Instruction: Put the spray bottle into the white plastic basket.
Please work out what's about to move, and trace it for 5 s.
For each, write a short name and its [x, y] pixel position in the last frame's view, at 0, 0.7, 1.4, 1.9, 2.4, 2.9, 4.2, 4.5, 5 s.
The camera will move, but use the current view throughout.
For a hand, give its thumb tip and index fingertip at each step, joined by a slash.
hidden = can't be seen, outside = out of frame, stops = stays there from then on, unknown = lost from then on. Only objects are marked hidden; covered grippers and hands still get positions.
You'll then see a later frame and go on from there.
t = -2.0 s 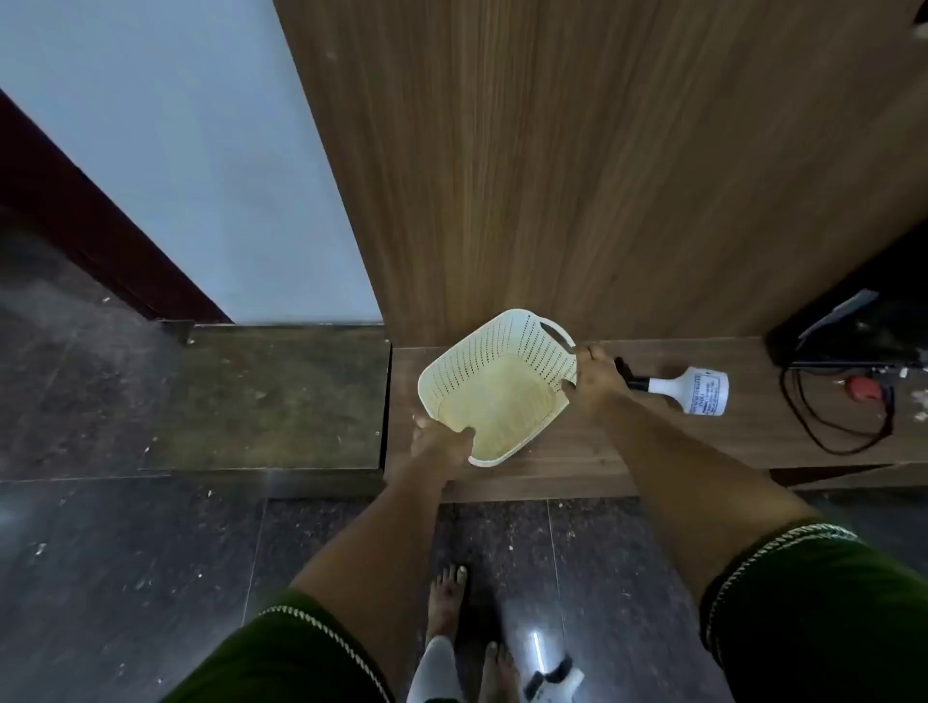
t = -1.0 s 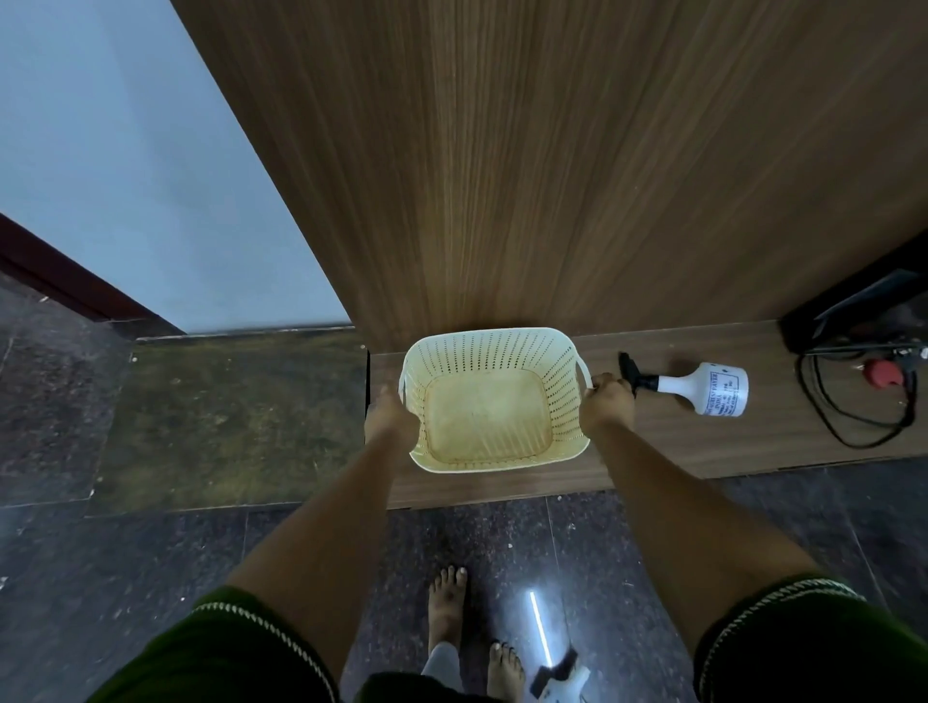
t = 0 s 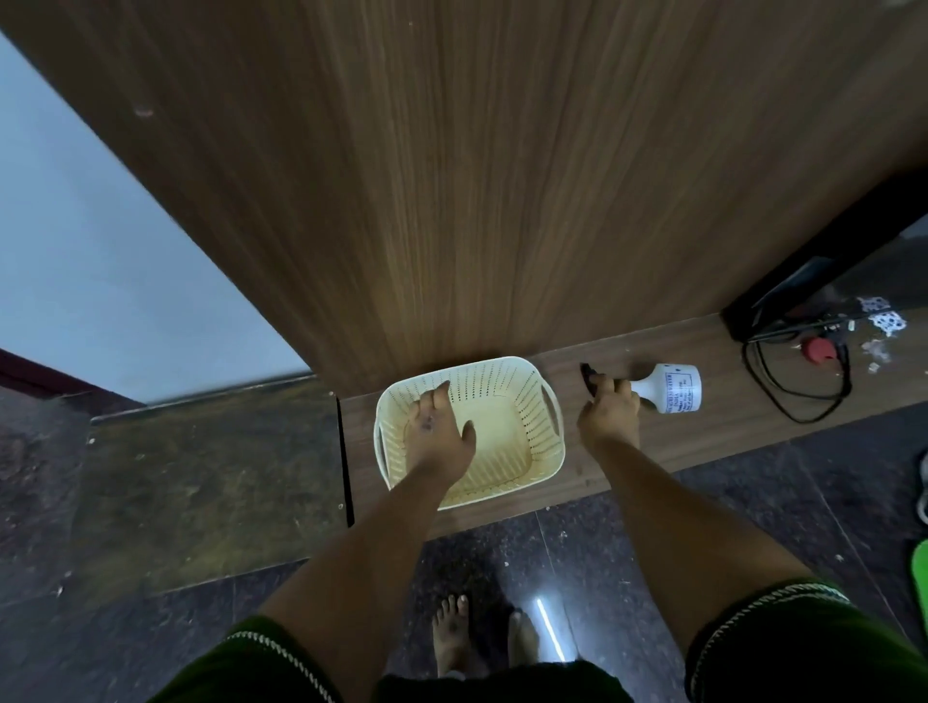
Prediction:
white spray bottle with black nozzle: [660, 387] [648, 386] [637, 392] [531, 396] [429, 414] [436, 425] [434, 422] [426, 420] [426, 420]
left hand: [468, 421]/[442, 383] [626, 382]/[606, 371] [611, 385]/[597, 385] [539, 393]/[516, 386] [433, 417]/[415, 394] [428, 428]/[422, 403] [423, 439]/[399, 411] [409, 466]/[395, 440] [317, 592]/[292, 584]
right hand: [598, 402]/[597, 376] [657, 404]/[658, 353] [635, 427]/[656, 384] [510, 448]/[549, 397] [440, 437]/[452, 397] [451, 448]/[448, 414] [457, 444]/[467, 413] [460, 436]/[473, 419] [388, 518]/[394, 498]

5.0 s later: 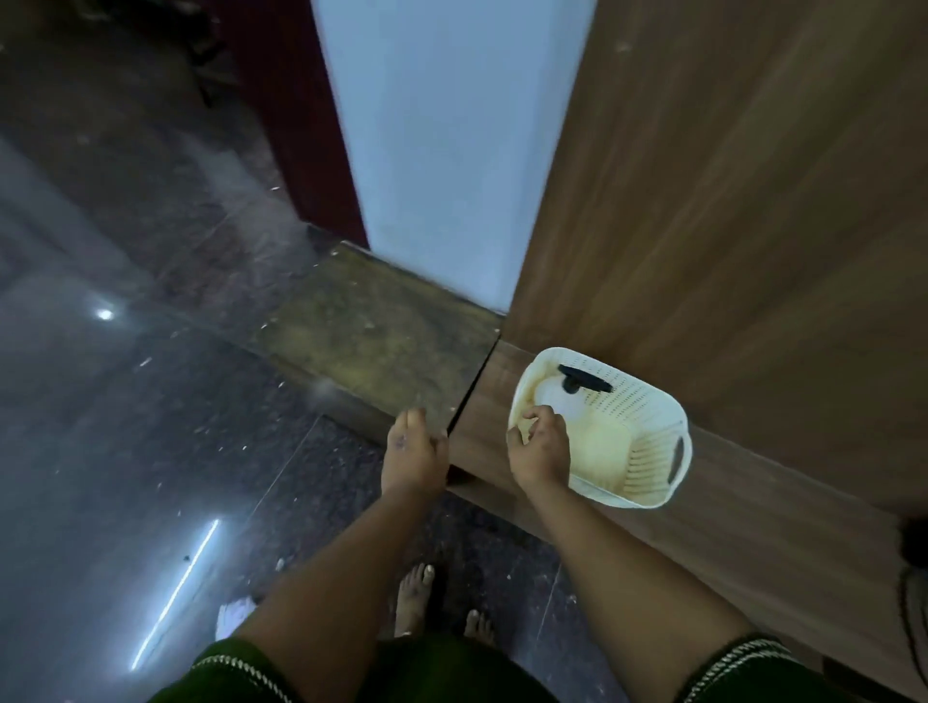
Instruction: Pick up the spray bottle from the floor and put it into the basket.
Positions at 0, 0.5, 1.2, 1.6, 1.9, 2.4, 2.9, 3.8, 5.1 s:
white spray bottle with black nozzle: [235, 616] [235, 616] [235, 616] [245, 615] [251, 614] [206, 604] [79, 544] [575, 459] [629, 414]
left hand: [441, 431]/[424, 416] [170, 666]/[136, 675] [206, 651]/[173, 660] [243, 624]/[212, 625] [262, 624]/[218, 609] [207, 611]/[182, 618] [76, 545]/[42, 568] [570, 457]/[519, 436] [594, 438]/[590, 420]
right hand: [512, 427]/[524, 418] [269, 547]/[287, 521] [260, 612]/[271, 588] [277, 607]/[283, 604] [270, 603]/[274, 605] [257, 580]/[265, 581] [170, 494]/[181, 494] [656, 442]/[654, 458] [643, 417]/[636, 403]

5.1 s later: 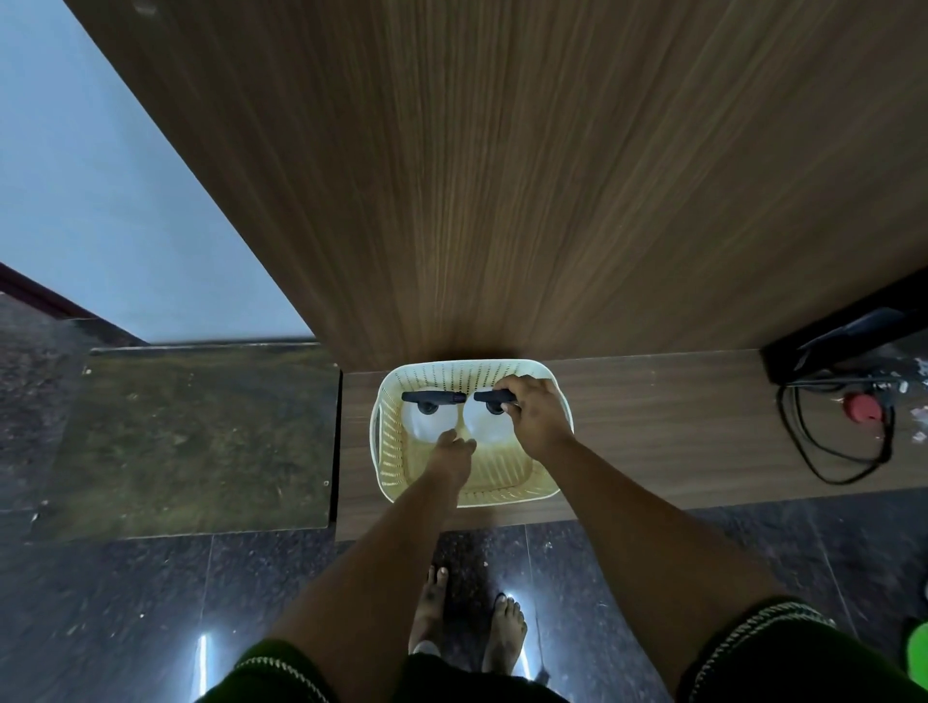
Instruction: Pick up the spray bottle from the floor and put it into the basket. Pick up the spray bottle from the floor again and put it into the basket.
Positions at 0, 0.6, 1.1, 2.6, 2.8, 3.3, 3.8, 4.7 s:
left hand: [474, 451]/[465, 426] [460, 439]/[434, 422] [314, 475]/[295, 462] outside outside outside outside unknown
right hand: [510, 406]/[497, 393] [509, 408]/[515, 369] [375, 448]/[375, 404] outside outside outside outside unknown

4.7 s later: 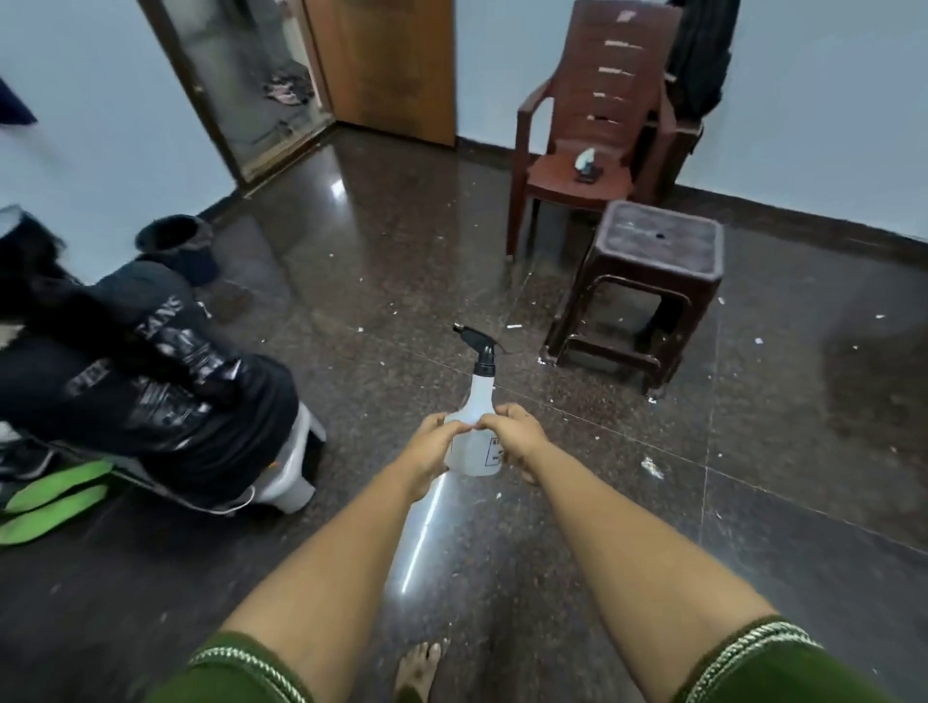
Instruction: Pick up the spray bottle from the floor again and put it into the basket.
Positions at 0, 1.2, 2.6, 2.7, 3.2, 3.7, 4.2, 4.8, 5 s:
white spray bottle with black nozzle: [476, 428] outside hidden outside outside hidden hidden hidden outside
left hand: [469, 428]/[461, 420] outside unknown
right hand: [473, 422]/[482, 415] outside outside outside outside unknown

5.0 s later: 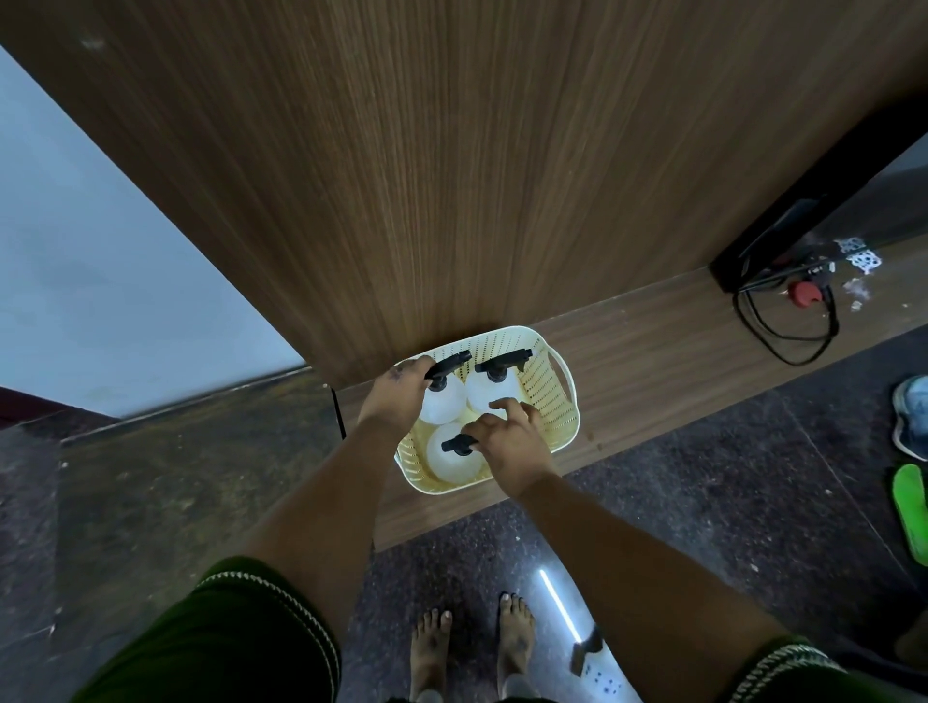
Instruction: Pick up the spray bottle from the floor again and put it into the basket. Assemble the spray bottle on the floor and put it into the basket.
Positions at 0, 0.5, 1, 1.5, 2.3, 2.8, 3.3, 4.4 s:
white spray bottle with black nozzle: [457, 451] [451, 452] [456, 453] [460, 451] [467, 447] [470, 446] stops
left hand: [424, 378]/[433, 372] [436, 370]/[438, 351] [450, 366]/[439, 363] [470, 385]/[468, 347] [437, 382]/[432, 367] [454, 387]/[435, 346] [591, 491]/[595, 437] outside/[616, 672]
right hand: [487, 458]/[474, 449] [463, 436]/[444, 415] [466, 447]/[454, 416] [472, 439]/[465, 436] [477, 437]/[469, 416] [481, 446]/[487, 395] [623, 515]/[651, 490] outside

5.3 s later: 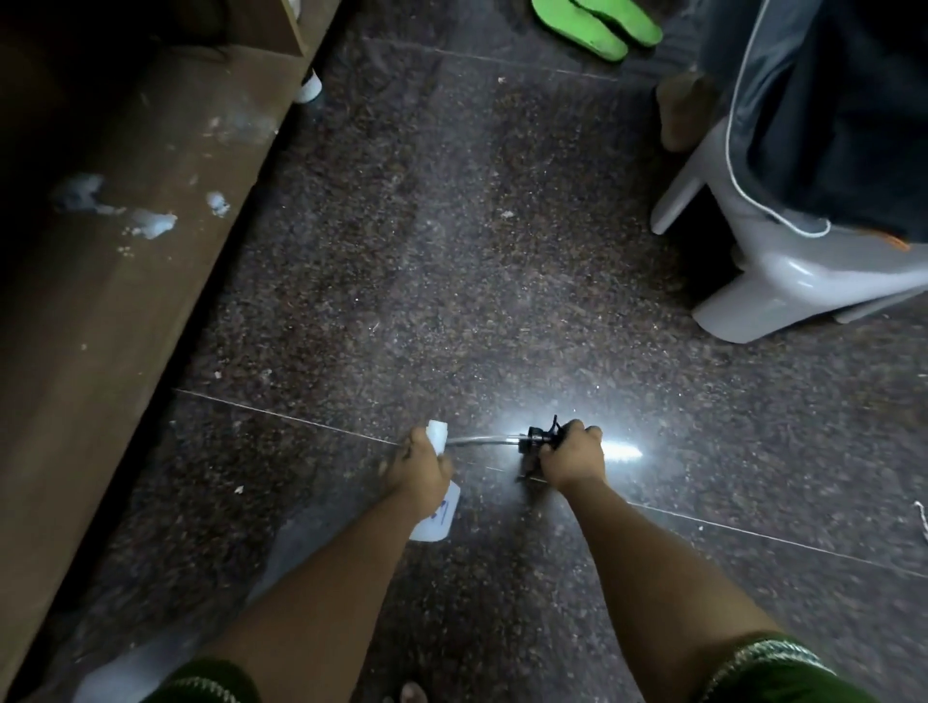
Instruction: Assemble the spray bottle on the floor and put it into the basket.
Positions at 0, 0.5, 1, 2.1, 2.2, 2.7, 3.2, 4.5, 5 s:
white spray bottle body: [435, 493] [194, 470] outside hidden hidden hidden hidden hidden hidden
black spray head with tube: [542, 439] [523, 371] [317, 196] hidden hidden hidden hidden hidden hidden
left hand: [440, 456]/[420, 436] [274, 427]/[260, 385] outside unknown
right hand: [547, 444]/[563, 435] [518, 389]/[528, 356] [298, 218]/[338, 135] unknown

